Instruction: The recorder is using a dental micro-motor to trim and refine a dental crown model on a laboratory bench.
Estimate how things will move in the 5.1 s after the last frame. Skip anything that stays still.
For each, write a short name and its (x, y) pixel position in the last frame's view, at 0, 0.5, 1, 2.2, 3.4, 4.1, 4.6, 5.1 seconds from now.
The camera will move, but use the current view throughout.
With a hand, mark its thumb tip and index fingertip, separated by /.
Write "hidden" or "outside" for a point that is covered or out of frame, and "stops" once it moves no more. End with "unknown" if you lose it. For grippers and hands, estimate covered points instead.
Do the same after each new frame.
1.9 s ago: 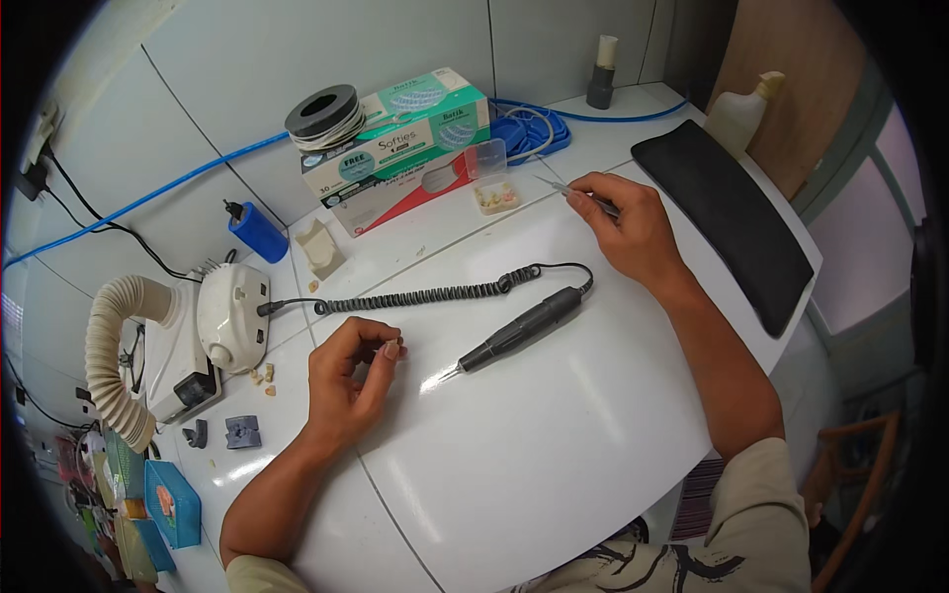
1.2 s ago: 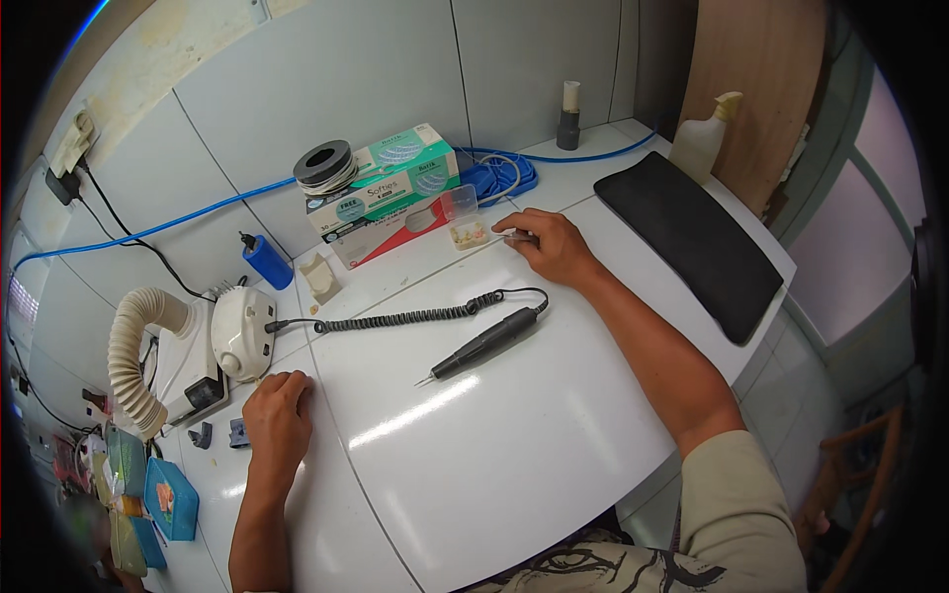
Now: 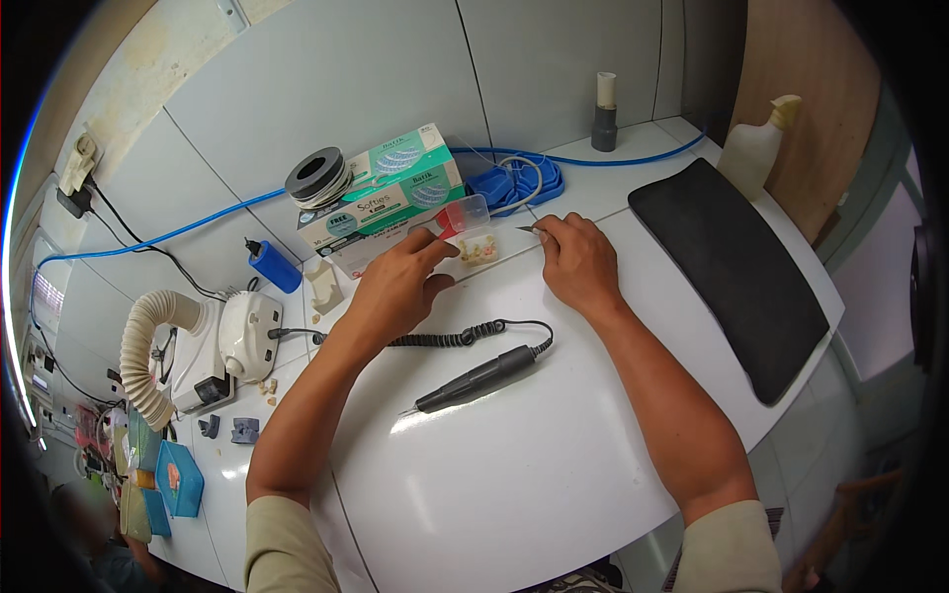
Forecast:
metal scalpel: (534, 231) (531, 233) (530, 233) hidden (527, 236) (550, 217) (546, 303) (484, 421)
ivory dental crown model: hidden hidden hidden hidden hidden (422, 351) (391, 397) (389, 404)
left hand: (445, 279)/(450, 256) (459, 272)/(465, 252) (466, 271)/(471, 254) (487, 274)/(476, 255) (481, 277)/(477, 263) (424, 359)/(409, 347) (391, 405)/(392, 381) (386, 412)/(385, 388)

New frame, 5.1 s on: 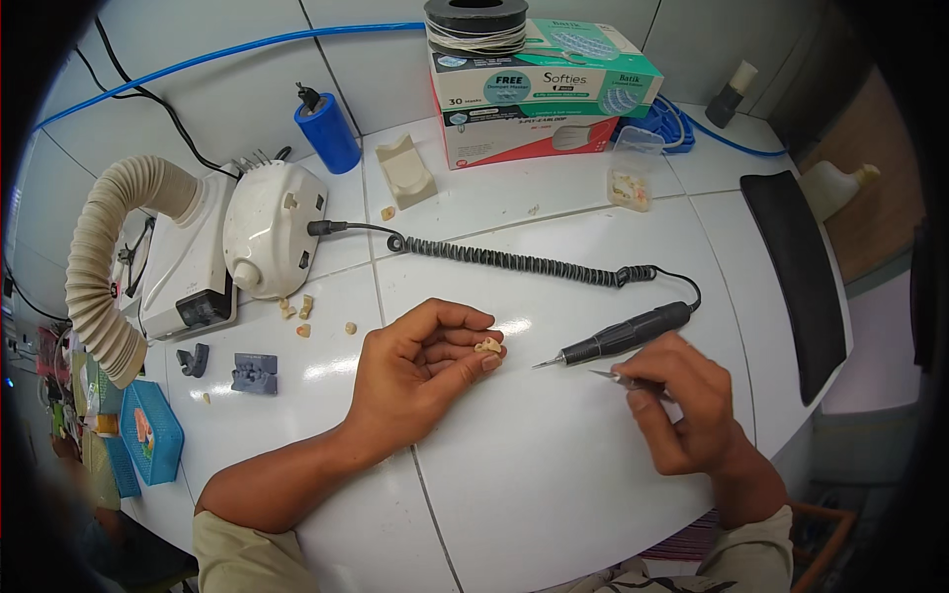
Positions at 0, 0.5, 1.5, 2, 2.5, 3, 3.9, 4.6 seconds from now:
metal scalpel: (638, 384) (607, 387) (598, 390) (597, 390) (599, 398) (569, 424) (559, 420) (559, 422)
ivory dental crown model: (489, 347) (486, 358) (487, 348) (491, 350) (502, 376) (506, 406) stops
left hand: (484, 358)/(484, 324) (492, 368)/(490, 351) (485, 355)/(499, 334) (485, 356)/(500, 339) (492, 388)/(505, 362) (504, 422)/(507, 398) (498, 424)/(505, 402) (496, 426)/(502, 405)
right hand: (638, 388)/(623, 367) (600, 399)/(590, 380) (595, 403)/(581, 380) (594, 405)/(580, 382) (592, 411)/(576, 387) (584, 437)/(561, 405) stops

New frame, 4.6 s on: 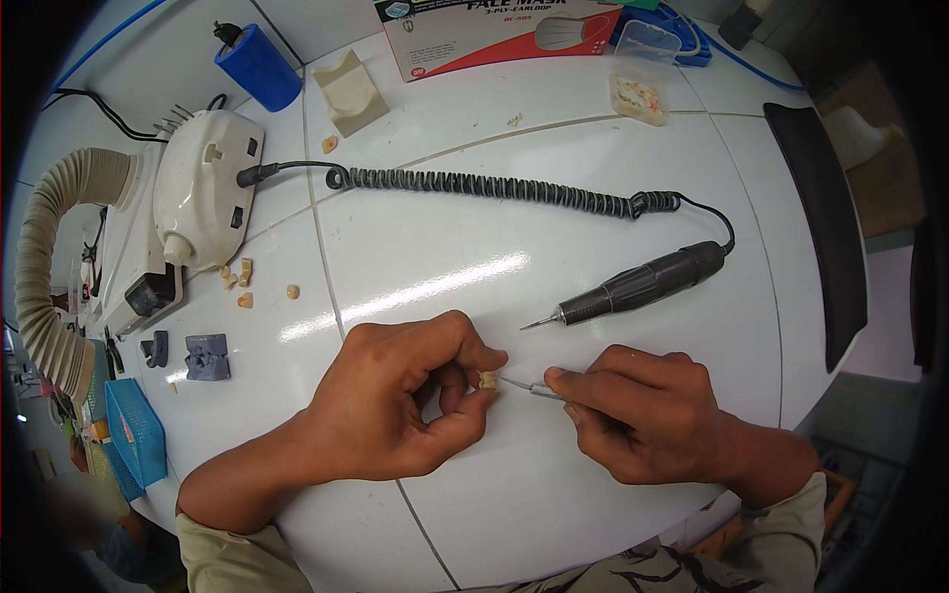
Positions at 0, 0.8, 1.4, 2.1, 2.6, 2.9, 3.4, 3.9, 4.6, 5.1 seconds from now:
metal scalpel: (555, 393) (553, 396) (555, 395) (554, 395) (595, 377) (591, 383) (564, 391) stops
left hand: (476, 401)/(483, 374) (475, 402)/(484, 374) (476, 404)/(485, 377) (474, 403)/(483, 376) (463, 391)/(472, 370) (458, 386)/(469, 363) (466, 390)/(472, 369) stops
right hand: (581, 407)/(550, 375) (584, 411)/(550, 379) (583, 411)/(551, 378) (584, 408)/(551, 381) (595, 394)/(583, 371) (588, 395)/(580, 374) (577, 405)/(567, 388) (577, 404)/(559, 381) (575, 403)/(558, 380) (580, 405)/(566, 385)

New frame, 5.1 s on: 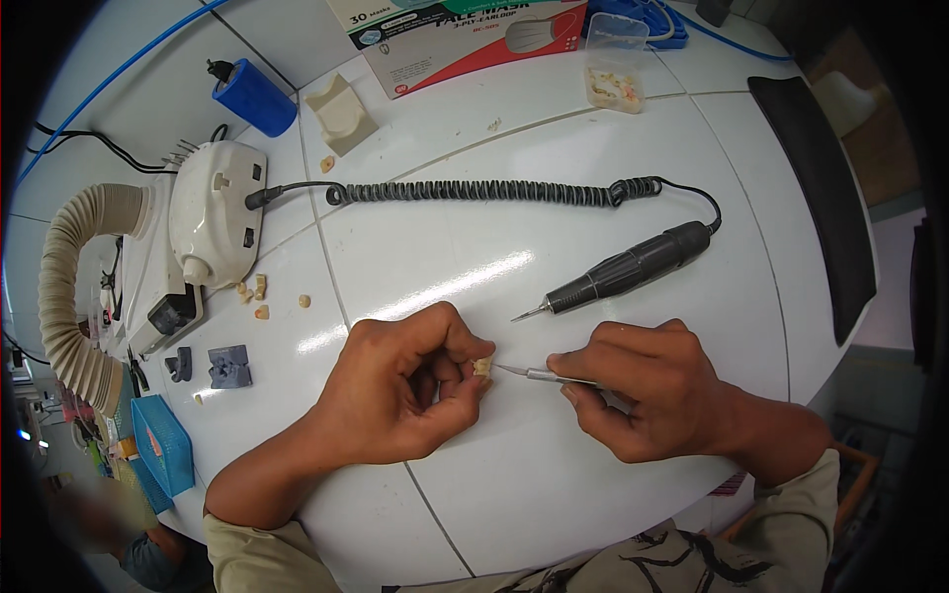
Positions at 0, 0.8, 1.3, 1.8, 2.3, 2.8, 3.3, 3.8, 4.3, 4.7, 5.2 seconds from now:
metal scalpel: (560, 378) (545, 376) (546, 375) (545, 376) (543, 376) (544, 374) (544, 375) (546, 373) (708, 165) (700, 145) (703, 160)
ivory dental crown model: (482, 366) (484, 367) (482, 366) (480, 366) (479, 367) (480, 366) (479, 367) (479, 365) (479, 345) (479, 328) (480, 285)
left hand: (473, 383)/(474, 364) (475, 387)/(474, 369) (467, 386)/(490, 361) (466, 386)/(488, 360) (464, 387)/(486, 361) (465, 385)/(487, 359) (465, 387)/(487, 359) (464, 384)/(489, 357) (463, 360)/(485, 344) (468, 347)/(488, 328) (478, 303)/(486, 279)

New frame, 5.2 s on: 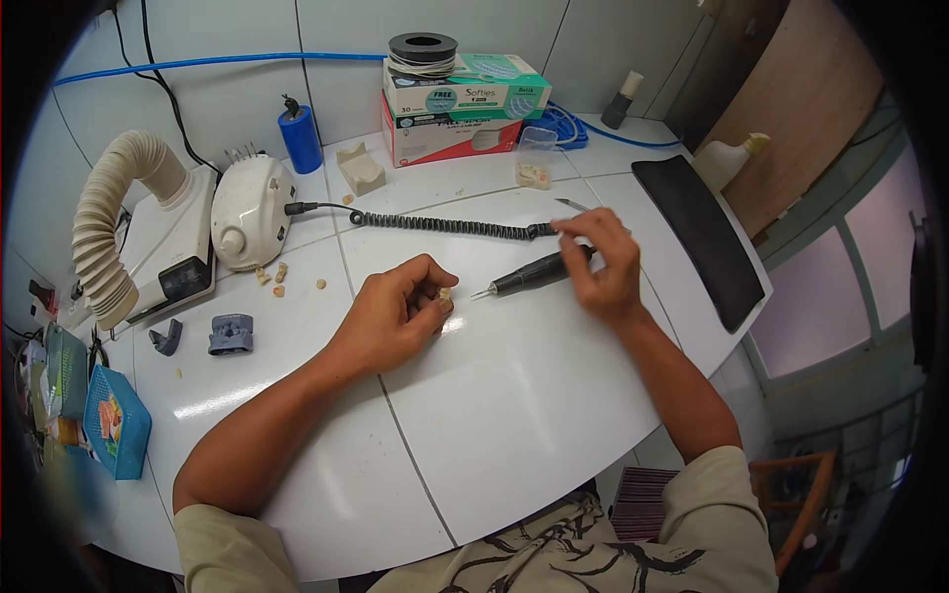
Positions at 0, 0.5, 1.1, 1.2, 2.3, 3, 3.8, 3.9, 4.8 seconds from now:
black micro-motor handpiece: (540, 271) (524, 269) (516, 278) (519, 278) (520, 298) (514, 305) stops
ivory dental crown model: (445, 294) (443, 296) (441, 308) (443, 309) (449, 327) stops
left hand: (444, 304)/(448, 291) (446, 306)/(444, 293) (436, 318)/(443, 304) (437, 318)/(444, 303) (449, 342)/(449, 325) stops
right hand: (566, 243)/(558, 224) (510, 283)/(515, 268) (489, 296)/(517, 281) (494, 301)/(522, 285) (496, 328)/(527, 303) (495, 334)/(524, 312) stops

